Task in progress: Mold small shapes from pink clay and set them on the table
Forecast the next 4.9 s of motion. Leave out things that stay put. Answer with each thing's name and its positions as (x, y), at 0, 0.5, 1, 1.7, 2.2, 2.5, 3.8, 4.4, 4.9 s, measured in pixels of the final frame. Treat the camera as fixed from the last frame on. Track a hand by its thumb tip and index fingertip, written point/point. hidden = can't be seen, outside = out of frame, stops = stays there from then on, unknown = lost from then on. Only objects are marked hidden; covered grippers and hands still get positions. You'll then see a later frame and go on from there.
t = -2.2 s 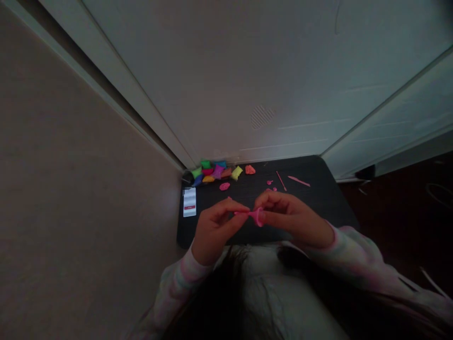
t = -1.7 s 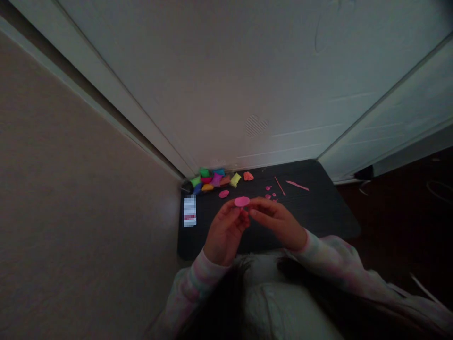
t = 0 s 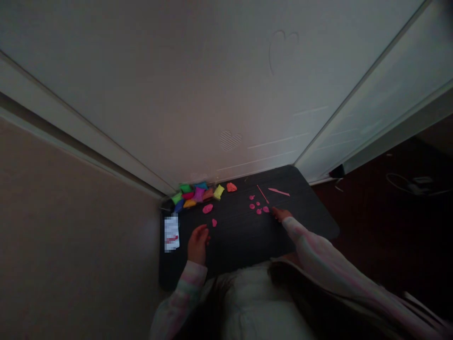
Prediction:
small irregular pink clay lump: (214, 223) hidden hidden (227, 244) (232, 252) (237, 256) (224, 234) (208, 232) (209, 228)
left hand: (208, 229)/(207, 226) (221, 220)/(219, 216) unknown
right hand: (271, 211)/(272, 211) (276, 230)/(275, 229) (253, 225)/(251, 221) (232, 248)/(224, 243) (236, 255)/(237, 254) (246, 234)/(249, 236) (240, 234)/(244, 230) (244, 236)/(253, 237) (241, 237)/(244, 227)

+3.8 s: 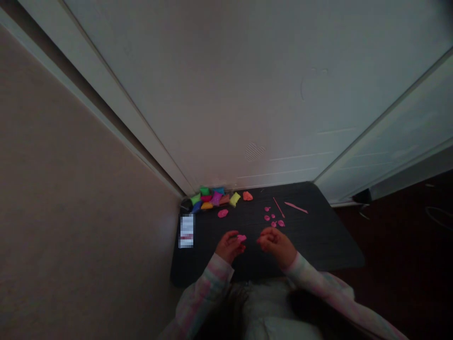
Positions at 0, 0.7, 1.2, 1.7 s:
small irregular pink clay lump: (241, 238) (223, 236) (223, 231) hidden
left hand: (242, 237)/(238, 233) (223, 229)/(223, 228) (218, 226)/(217, 224) (220, 222)/(221, 221)
right hand: (259, 239)/(262, 237) (262, 242)/(270, 245) (260, 242)/(262, 234) (258, 238)/(266, 239)

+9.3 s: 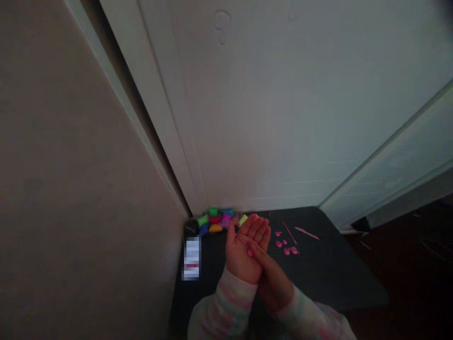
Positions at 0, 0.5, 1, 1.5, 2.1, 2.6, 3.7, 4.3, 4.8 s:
round pink clay piece: (251, 252) (270, 259) (307, 258) (309, 249) (312, 227) (283, 239) (260, 262) hidden hidden
left hand: (234, 220)/(253, 218) (238, 225)/(267, 207) (255, 236)/(298, 197) (259, 238)/(290, 186) (305, 229)/(301, 213) (282, 239)/(283, 240) (257, 260)/(257, 257) (270, 280)/(273, 287) (264, 277)/(266, 282)

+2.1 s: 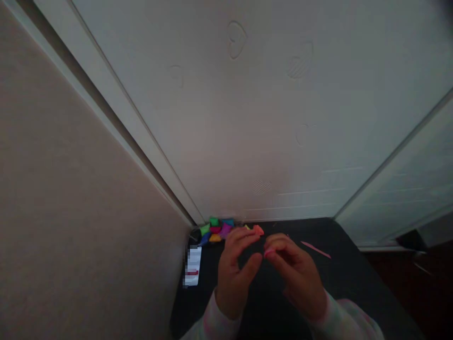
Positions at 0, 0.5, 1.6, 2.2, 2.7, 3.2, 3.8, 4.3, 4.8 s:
round pink clay piece: (269, 253) (261, 259) (259, 277) hidden hidden hidden (257, 279) (258, 277) (260, 268)
left hand: (260, 255)/(260, 238) (259, 260)/(262, 260) (255, 275)/(256, 272) (265, 299)/(268, 308) (260, 296)/(262, 301) (259, 291)/(261, 296) (251, 282)/(251, 282) (255, 279)/(259, 277) (260, 264)/(259, 267)
right hand: (265, 252)/(266, 257) (270, 261)/(267, 253) (263, 262)/(266, 257) (259, 253)/(264, 250) (255, 254)/(262, 251) (255, 254)/(263, 251) (261, 253)/(264, 249) (275, 286)/(274, 282) (274, 286)/(271, 280)

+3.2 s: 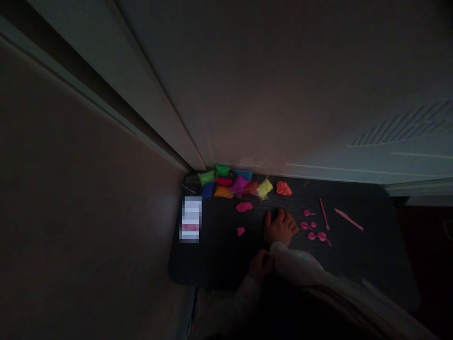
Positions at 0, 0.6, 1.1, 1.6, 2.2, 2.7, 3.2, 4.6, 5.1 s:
round pink clay piece: hidden (267, 239) (269, 237) (271, 227) (272, 224) hidden hidden hidden hidden
left hand: (273, 257)/(274, 262) (261, 243)/(259, 240) (266, 240)/(269, 237) (273, 225)/(270, 225) (263, 228)/(260, 226) (256, 237)/(262, 237) (259, 238)/(262, 239) (261, 238)/(263, 240) (266, 236)/(265, 230)
right hand: (269, 214)/(278, 210) (276, 214)/(281, 209) (287, 248)/(284, 242) (285, 247)/(281, 239) (282, 235)/(280, 229) (277, 203)/(278, 201) (275, 205)/(278, 202) stops

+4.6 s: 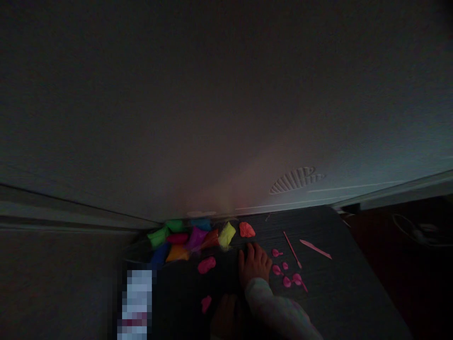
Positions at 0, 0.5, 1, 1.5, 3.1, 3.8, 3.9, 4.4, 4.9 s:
left hand: (237, 306)/(241, 306) (239, 304)/(238, 293) unknown
right hand: (243, 252)/(248, 246) (243, 253)/(248, 247) (243, 253)/(249, 247) (241, 252)/(247, 245) outside/(417, 335) unknown

